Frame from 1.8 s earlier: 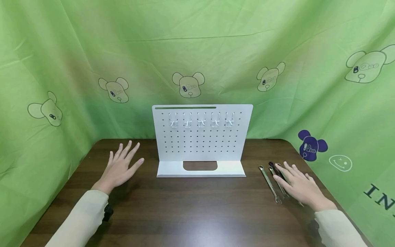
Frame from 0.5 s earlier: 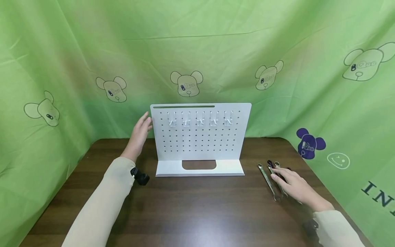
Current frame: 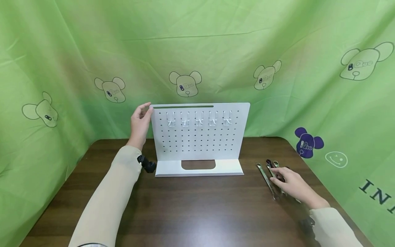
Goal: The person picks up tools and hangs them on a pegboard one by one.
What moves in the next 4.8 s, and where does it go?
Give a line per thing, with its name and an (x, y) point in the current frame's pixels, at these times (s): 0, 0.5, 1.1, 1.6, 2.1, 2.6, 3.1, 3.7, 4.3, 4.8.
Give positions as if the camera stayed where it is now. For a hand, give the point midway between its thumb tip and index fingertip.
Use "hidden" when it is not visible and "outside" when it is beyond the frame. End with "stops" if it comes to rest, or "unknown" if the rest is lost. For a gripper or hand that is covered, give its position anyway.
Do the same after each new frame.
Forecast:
larger silver wrench: (267, 182) (267, 182) (267, 182) (266, 181) (266, 181) (267, 180) (269, 179) (261, 172) (235, 166) (210, 160)
right hand: (280, 174) (280, 175) (277, 180) (275, 179) (275, 181) (276, 181) (278, 178) (269, 173) (244, 166) (220, 162)

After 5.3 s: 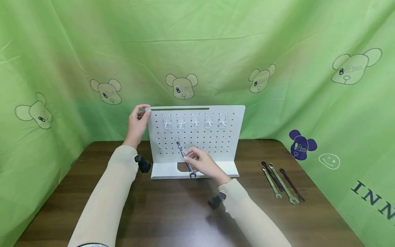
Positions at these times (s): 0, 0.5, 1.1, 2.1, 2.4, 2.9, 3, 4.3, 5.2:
larger silver wrench: (185, 157) (173, 149) (172, 148) (168, 143) (168, 138) stops
right hand: (195, 158) (183, 148) (181, 148) (180, 148) (181, 147) (183, 147) (183, 147) (223, 158) (266, 169)

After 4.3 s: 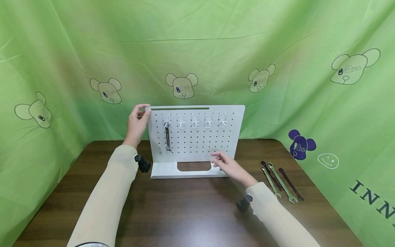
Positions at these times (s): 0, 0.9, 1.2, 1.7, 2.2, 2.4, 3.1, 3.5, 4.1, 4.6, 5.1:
smaller silver wrench: (271, 183) (271, 183) (271, 183) (271, 183) (271, 183) (271, 183) (270, 181) (269, 182) (268, 180) (263, 176) (247, 169)
right hand: (223, 157) (266, 169) (277, 173) (281, 177) (279, 177) (279, 177) (278, 178) (276, 178) (275, 176) (268, 172) (254, 166)

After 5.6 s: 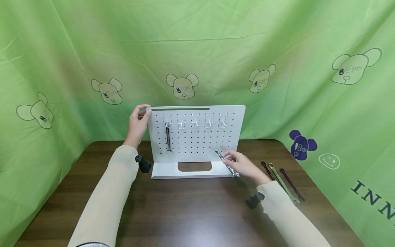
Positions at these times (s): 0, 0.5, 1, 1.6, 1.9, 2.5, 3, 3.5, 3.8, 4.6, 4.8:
smaller silver wrench: (227, 163) (208, 156) (192, 149) (186, 145) (185, 145) (185, 142) (183, 140) (182, 136) stops
right hand: (233, 159) (215, 153) (201, 145) (194, 141) (194, 141) (194, 140) (195, 140) (195, 140) (195, 141) (203, 146) (207, 148)

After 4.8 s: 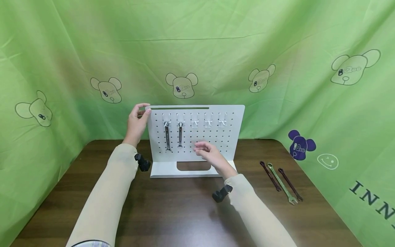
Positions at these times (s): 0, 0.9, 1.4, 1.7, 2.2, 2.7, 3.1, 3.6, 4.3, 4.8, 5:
right hand: (206, 148) (233, 157) (251, 164) (264, 167) (279, 171) (281, 173) (278, 173) stops

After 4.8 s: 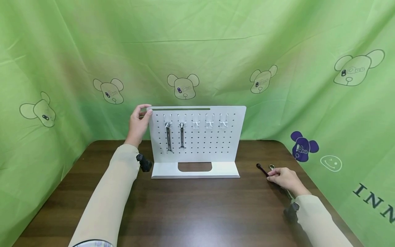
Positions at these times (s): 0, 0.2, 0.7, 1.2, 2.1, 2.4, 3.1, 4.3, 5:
dark purple wrench: (269, 177) (269, 177) (266, 173) (259, 170) (231, 161) (223, 157) (209, 146) (202, 143) (197, 137)
right hand: (278, 177) (278, 177) (274, 174) (267, 171) (241, 162) (232, 158) (219, 146) (212, 143) (210, 139)

